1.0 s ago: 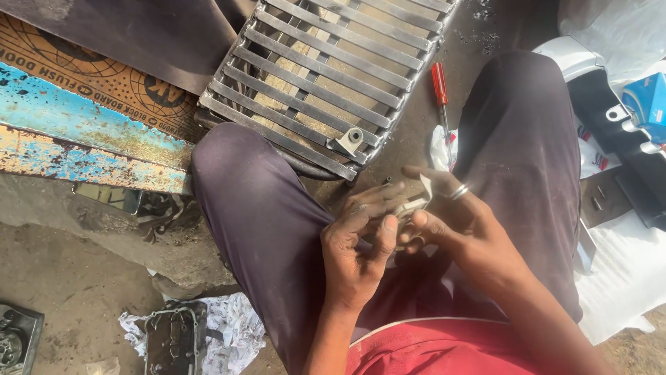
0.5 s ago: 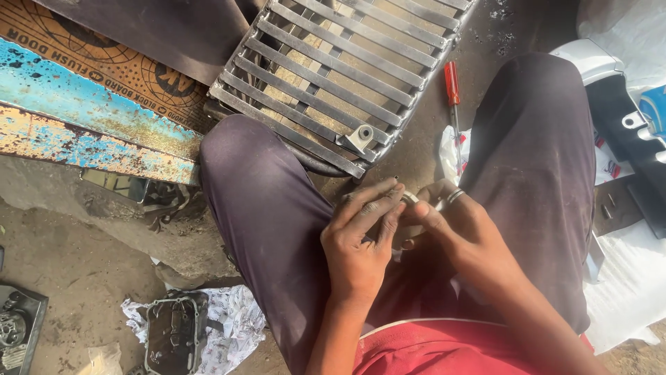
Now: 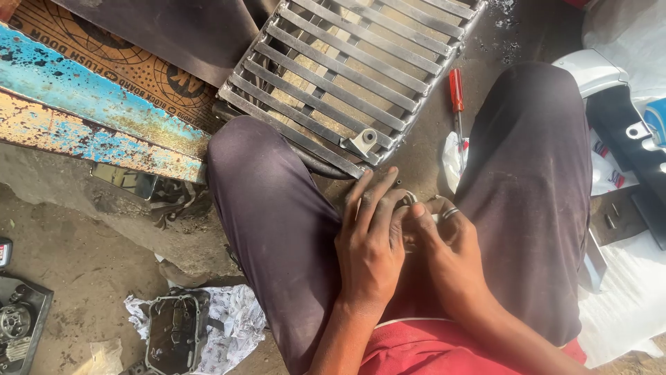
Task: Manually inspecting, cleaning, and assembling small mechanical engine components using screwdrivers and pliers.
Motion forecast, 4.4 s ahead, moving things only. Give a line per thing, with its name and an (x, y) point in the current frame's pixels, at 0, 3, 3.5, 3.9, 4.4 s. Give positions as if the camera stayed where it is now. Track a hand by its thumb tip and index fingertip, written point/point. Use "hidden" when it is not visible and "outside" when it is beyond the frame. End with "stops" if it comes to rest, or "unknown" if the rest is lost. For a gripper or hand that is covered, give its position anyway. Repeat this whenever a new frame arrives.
small metal bracket with round bushing: (410, 200) (422, 159) (421, 209) (413, 215) (403, 220)
left hand: (404, 208)/(401, 192) (420, 154)/(433, 166) (420, 212)/(436, 197) (417, 219)/(427, 211) (406, 223)/(413, 231)
right hand: (419, 209)/(412, 218) (550, 261)/(546, 229) (500, 267)/(487, 249) (492, 289)/(487, 254) (495, 285)/(486, 263)

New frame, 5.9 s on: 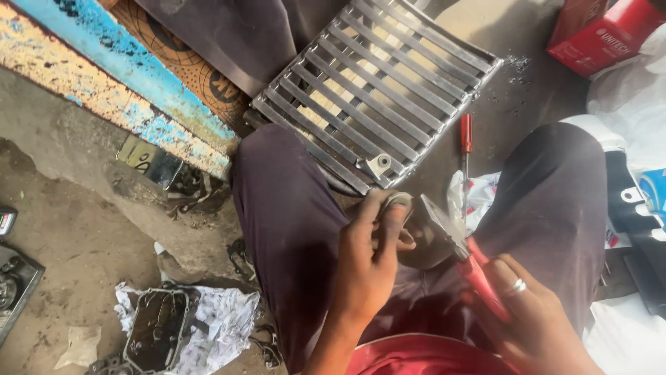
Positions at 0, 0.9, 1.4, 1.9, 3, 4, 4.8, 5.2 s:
small metal bracket with round bushing: (399, 203) (410, 207) (424, 206) (411, 211) hidden (476, 163) (473, 174) (475, 183)
red-handled pliers: (463, 253) (451, 262) (457, 253) (443, 258) (605, 256) (507, 214) (499, 227) (500, 231)
left hand: (404, 211)/(411, 203) (405, 204)/(414, 202) (407, 214)/(411, 202) (413, 197)/(411, 218) (449, 243)/(446, 237) (495, 162)/(483, 161) (486, 172)/(477, 168) (491, 181)/(482, 178)
right hand: (468, 299)/(469, 256) (473, 314)/(462, 266) (494, 315)/(478, 278) (464, 309)/(468, 272) (612, 268)/(553, 267) (496, 241)/(489, 231) (472, 250)/(488, 236) (478, 252)/(495, 243)

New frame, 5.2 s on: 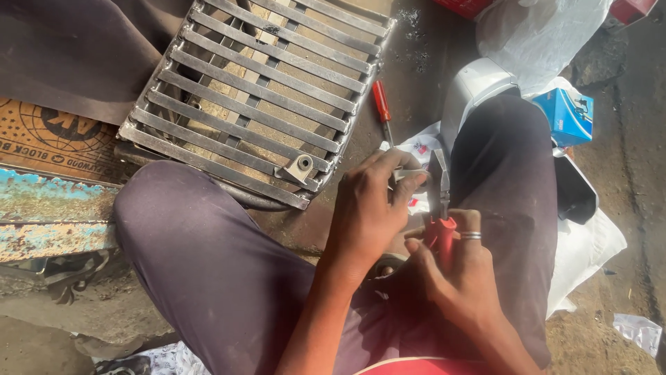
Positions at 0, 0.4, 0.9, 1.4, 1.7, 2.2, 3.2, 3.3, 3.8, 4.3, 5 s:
small metal bracket with round bushing: (407, 177) (408, 156) (400, 158) (400, 147) (414, 150) (415, 161) (408, 164) (408, 165) (431, 190) (410, 163) (385, 152)
red-handled pliers: (441, 214) (434, 208) (439, 209) (429, 211) (428, 196) (431, 198) (421, 201) (420, 201) (425, 211) (413, 202) (398, 195)
left hand: (423, 172)/(413, 168) (407, 156)/(400, 148) (412, 157)/(403, 151) (392, 146)/(379, 153) (414, 155)/(401, 130) (415, 156)/(408, 157) (412, 162)/(402, 168) (411, 162)/(401, 168) (432, 182)/(424, 181) (410, 157)/(398, 160) (391, 163)/(389, 138)
right hand: (424, 242)/(439, 227) (434, 256)/(424, 229) (434, 255)/(427, 209) (424, 255)/(417, 212) (426, 243)/(428, 206) (435, 244)/(423, 205) (433, 246)/(427, 205) (418, 238)/(419, 209) (404, 237)/(401, 230) (408, 228)/(393, 217) (395, 224)/(390, 210)

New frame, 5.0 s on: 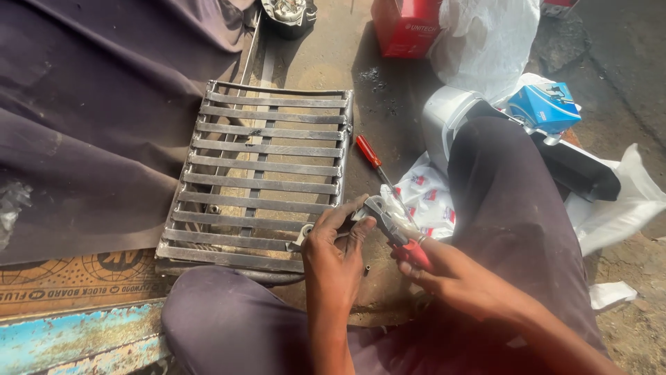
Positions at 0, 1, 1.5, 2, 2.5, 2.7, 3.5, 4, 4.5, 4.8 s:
small metal bracket with round bushing: (365, 211) (377, 184) (386, 176) (380, 180) (377, 179) (368, 177) (353, 205) (368, 201) (368, 205) (373, 212)
red-handled pliers: (400, 240) (392, 214) (399, 212) (396, 212) (394, 211) (392, 213) (386, 237) (402, 221) stops
left hand: (373, 220)/(365, 198) (424, 214)/(400, 224) (445, 220)/(411, 224) (420, 224)/(425, 231) (416, 224)/(423, 232) (392, 204)/(371, 191) (339, 194)/(336, 209) (356, 196)/(355, 185) (365, 197)/(366, 207) (373, 203)/(367, 210)
right hand: (404, 268)/(400, 255) (410, 261)/(404, 233) (402, 255)/(397, 245) (402, 254)/(399, 251) (401, 252)/(399, 248) (403, 262)/(396, 240) (407, 273)/(392, 274) (413, 262)/(405, 273) (411, 265)/(411, 267) (410, 263)/(407, 261)

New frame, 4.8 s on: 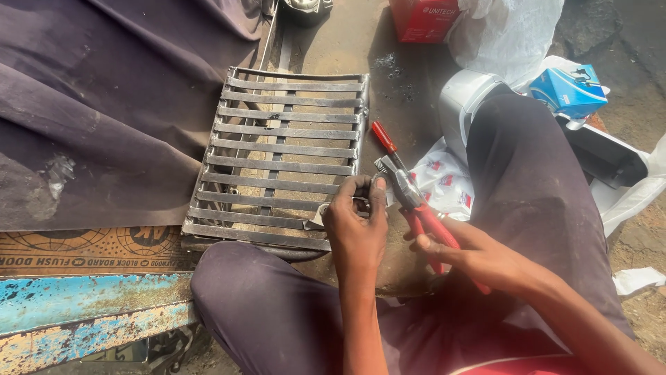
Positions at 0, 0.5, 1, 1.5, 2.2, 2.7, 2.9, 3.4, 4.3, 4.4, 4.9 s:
small metal bracket with round bushing: (382, 187) (376, 182) (375, 184) (370, 179) (351, 175) (352, 178) (354, 178) (347, 183) (360, 174) (360, 176) (364, 177)
red-handled pliers: (411, 202) (404, 203) (408, 204) (409, 196) (403, 209) (401, 215) (402, 214) (403, 212) (420, 192) (422, 191) (430, 190)
left hand: (382, 179)/(377, 186) (373, 176)/(374, 185) (373, 176)/(371, 187) (367, 176)/(363, 179) (342, 173)/(345, 171) (346, 176)/(345, 176) (348, 178)/(347, 175) (363, 189)/(353, 171) (357, 180)/(354, 155) (360, 180)/(357, 158) (366, 178)/(365, 159)
right hand: (418, 238)/(415, 238) (412, 241)/(400, 233) (417, 240)/(414, 245) (413, 228)/(410, 208) (412, 245)/(406, 222) (410, 246)/(403, 224) (414, 246)/(405, 224) (417, 243)/(403, 223) (459, 226)/(428, 187) (461, 224)/(426, 187) (471, 227)/(442, 200)

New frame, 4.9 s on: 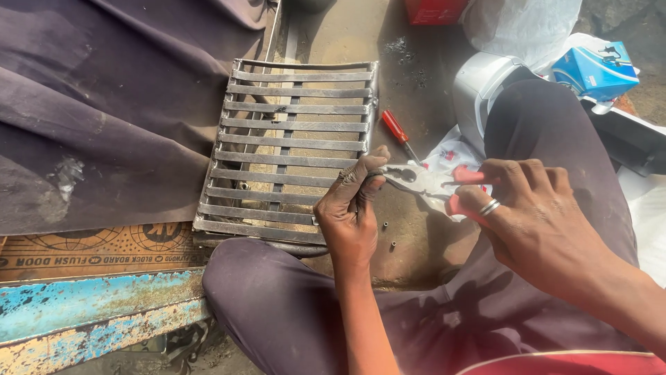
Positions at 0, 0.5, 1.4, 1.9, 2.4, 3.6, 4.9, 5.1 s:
small metal bracket with round bushing: (377, 172) (387, 179) (362, 153) (391, 137) (410, 137) (384, 175) (376, 200) (374, 207)
red-handled pliers: (444, 185) (457, 186) (403, 193) (418, 184) (423, 176) (416, 199) (447, 186) (443, 211)
left hand: (379, 173)/(378, 153) (393, 181)/(392, 159) (433, 172)/(427, 200) (457, 219)/(418, 217) (443, 218)/(414, 227) (349, 243)/(370, 235) (351, 229)/(374, 206) (327, 217)/(369, 182)
right hand: (487, 224)/(458, 196) (498, 218)/(471, 185) (423, 249)/(410, 229) (418, 235)/(417, 233) (425, 215)/(422, 218) (429, 239)/(437, 252) (457, 219)/(470, 213) (473, 222)/(496, 191)

